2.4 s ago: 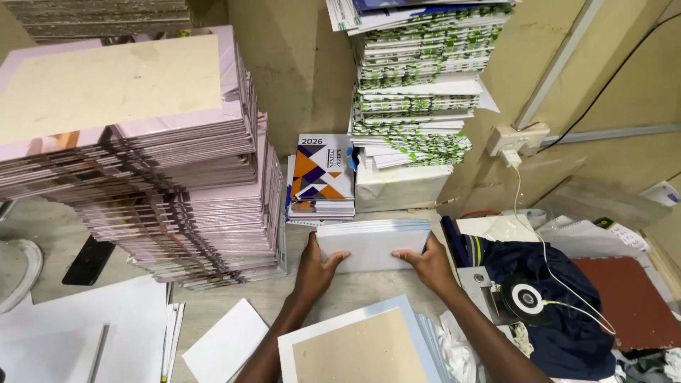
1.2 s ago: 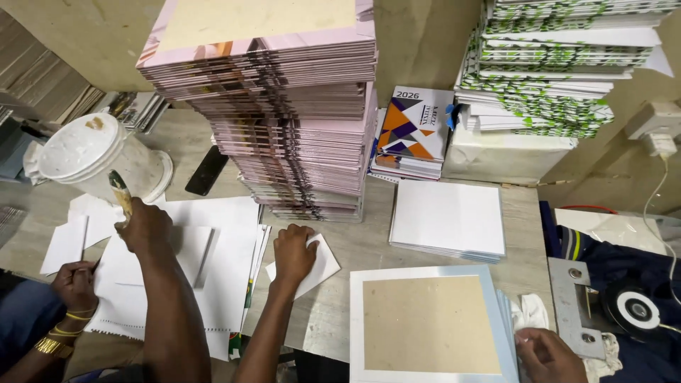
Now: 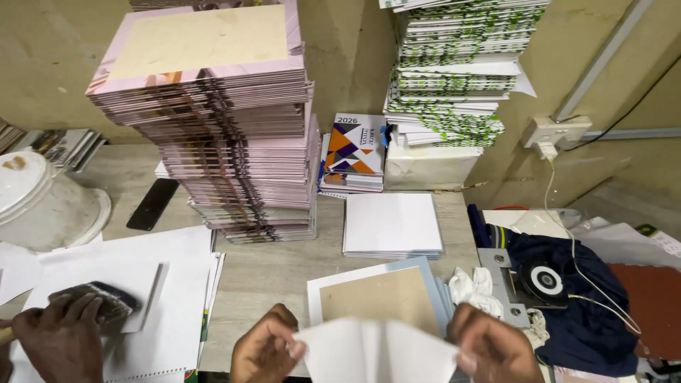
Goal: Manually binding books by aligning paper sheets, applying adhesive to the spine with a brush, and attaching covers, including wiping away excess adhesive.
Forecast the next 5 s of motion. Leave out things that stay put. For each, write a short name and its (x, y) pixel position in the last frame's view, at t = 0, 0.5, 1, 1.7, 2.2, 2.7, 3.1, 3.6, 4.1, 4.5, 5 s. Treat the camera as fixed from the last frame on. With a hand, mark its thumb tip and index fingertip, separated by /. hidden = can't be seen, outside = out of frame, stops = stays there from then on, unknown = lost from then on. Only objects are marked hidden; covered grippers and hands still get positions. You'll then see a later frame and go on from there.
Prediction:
white folded paper sheet: (375, 351) (378, 319) (380, 318) (399, 334) (400, 335) (391, 329) (381, 311) (387, 311) (375, 309) (374, 320) (359, 321)
blue-edged cover board: (375, 298) (384, 315) (384, 314) (401, 331) (401, 332) (391, 328) (382, 312) (389, 313) (379, 310) (379, 320) (369, 318)
white wiping cloth: (475, 290) (475, 290) (475, 290) (475, 290) (475, 290) (475, 290) (475, 290) (475, 290) (407, 267) (363, 286) (297, 314)
left hand: (304, 345)/(296, 347) (319, 298)/(308, 284) (308, 302)/(301, 283) (322, 319)/(317, 296) (318, 317)/(332, 318) (313, 315)/(316, 305) (436, 322)/(406, 272) (465, 369)/(418, 305) (444, 361)/(418, 317) outside/(414, 323) outside/(407, 329)
right hand: (456, 358)/(465, 358) (420, 268)/(425, 269) (442, 275)/(438, 281) (471, 277)/(468, 295) (471, 288)/(480, 302) (459, 287)/(472, 309) (419, 264)/(443, 281) (465, 315)/(465, 314) (410, 278)/(426, 284) (309, 269)/(330, 274) (292, 325)/(307, 325)

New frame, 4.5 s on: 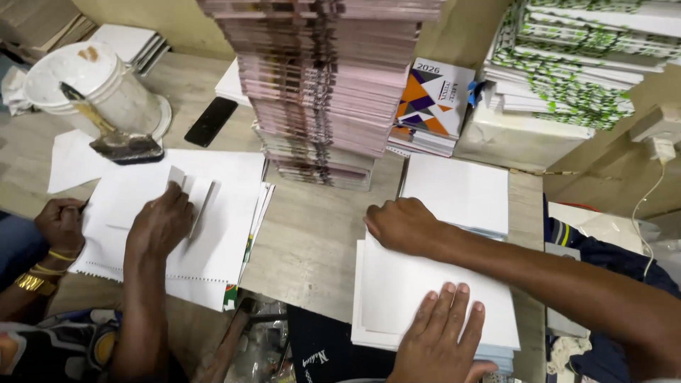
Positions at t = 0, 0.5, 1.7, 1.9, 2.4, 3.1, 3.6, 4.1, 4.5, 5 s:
white folded paper sheet: (434, 289) (430, 286) (433, 294) (435, 295) (432, 301) (426, 310) (423, 317) (421, 313) (434, 303) hidden
blue-edged cover board: (436, 289) (432, 286) (436, 295) (437, 296) (435, 301) (427, 310) (425, 318) (422, 314) (436, 303) (513, 165)
white wiping cloth: (454, 256) (401, 264) (470, 332) (509, 323) (485, 245) (467, 279) (520, 275) (519, 309) (526, 308) (526, 308)
left hand: (499, 372)/(480, 304) (491, 378)/(471, 308) (385, 235)/(382, 256) (387, 236)/(386, 254) (384, 234)/(382, 255) (369, 229)/(385, 244) (388, 242)/(392, 251) (374, 251)/(378, 238) (378, 246)/(375, 228) (453, 185)/(439, 160)
right hand: (368, 220)/(390, 230) (346, 272)/(360, 277) (483, 325)/(483, 335) (522, 313)/(533, 338) (416, 227)/(427, 233) (483, 284)/(485, 294) (534, 261)/(548, 275) (529, 300)/(549, 299) (506, 322)/(518, 289) (569, 208)/(567, 212)

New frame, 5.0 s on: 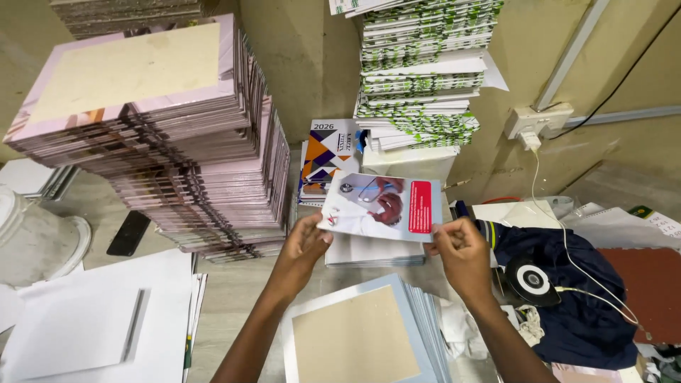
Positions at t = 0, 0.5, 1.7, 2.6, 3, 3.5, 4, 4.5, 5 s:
stack of finished printed covers: (375, 250) (375, 250) (371, 226) (369, 239) (384, 215) (392, 226) (373, 226) (384, 227) (378, 224)
blue-edged cover board: (380, 206) (378, 233) hidden (371, 247) hidden hidden hidden (385, 235) (378, 224)
left hand: (330, 240)/(322, 218) (345, 217)/(329, 220) (343, 237)/(330, 223) (341, 248)/(330, 234) (360, 222)/(357, 204) (370, 231)/(379, 217) (345, 235)/(338, 226) (350, 241)/(338, 229) (352, 220)/(326, 198)
right hand: (436, 229)/(438, 232) (400, 221)/(413, 219) (389, 236)/(421, 212) (401, 246)/(399, 218) (398, 233)/(413, 220) (382, 251)/(387, 242) (409, 232)/(405, 224) (407, 235)/(419, 222) (399, 221)/(400, 210)

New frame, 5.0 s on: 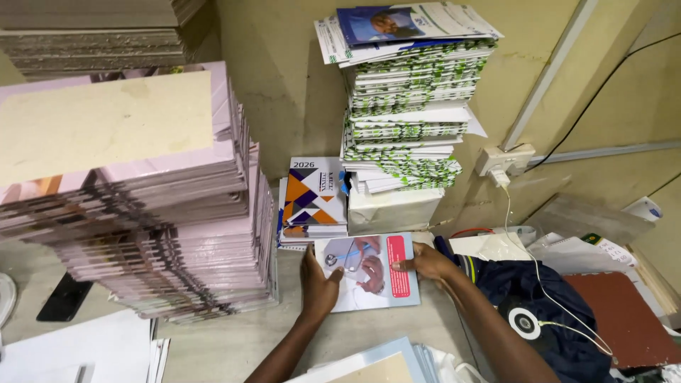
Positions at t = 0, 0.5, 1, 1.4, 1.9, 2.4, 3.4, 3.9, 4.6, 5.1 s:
white folded paper sheet: hidden (218, 373) (218, 373) (218, 373) (231, 365) (214, 376) outside outside outside outside
blue-edged cover board: (356, 369) (356, 369) (356, 369) (356, 369) (356, 369) (356, 369) (356, 369) (356, 369) outside outside
left hand: (341, 270)/(311, 246) (358, 264)/(338, 242) (358, 267)/(339, 245) (322, 291)/(318, 264) outside/(217, 379) outside outside outside outside outside/(280, 382)
right hand: (390, 268)/(389, 255) (394, 238)/(412, 238) (373, 230)/(385, 249) (386, 253)/(397, 266) (443, 355)/(450, 361) (464, 348)/(466, 336) outside outside (403, 354)/(419, 360) (402, 342)/(395, 335)

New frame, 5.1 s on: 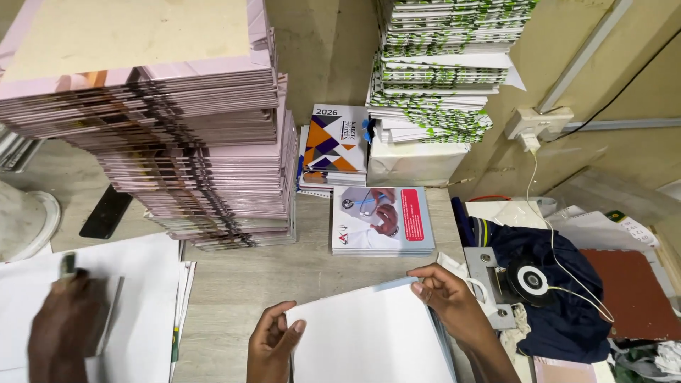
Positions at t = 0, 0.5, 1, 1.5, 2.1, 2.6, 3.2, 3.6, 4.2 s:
white wiping cloth: (466, 279) (466, 279) (466, 279) (466, 279) (466, 279) (466, 279) (466, 279) (450, 277) hidden
white folded paper sheet: (367, 338) (363, 327) (366, 329) (361, 330) (361, 327) (363, 336) (364, 351) (370, 351) (343, 353)
blue-edged cover board: (371, 333) (368, 324) (369, 328) (365, 329) (364, 327) (366, 336) (367, 350) (372, 350) (347, 352)
left hand: (301, 322)/(296, 307) (301, 323)/(298, 305) (300, 317)/(299, 309) (297, 313)/(296, 310) (297, 313)/(295, 310) (291, 313)/(290, 302) (411, 350)/(382, 302) outside/(417, 325) (435, 371)/(431, 354)
right hand: (414, 284)/(407, 278) (405, 288)/(402, 278) (410, 284)/(404, 280) (411, 286)/(406, 279) (413, 282)/(406, 280) (410, 282)/(403, 279) (435, 369)/(432, 331) (450, 303)/(452, 281) (351, 288)/(370, 280)

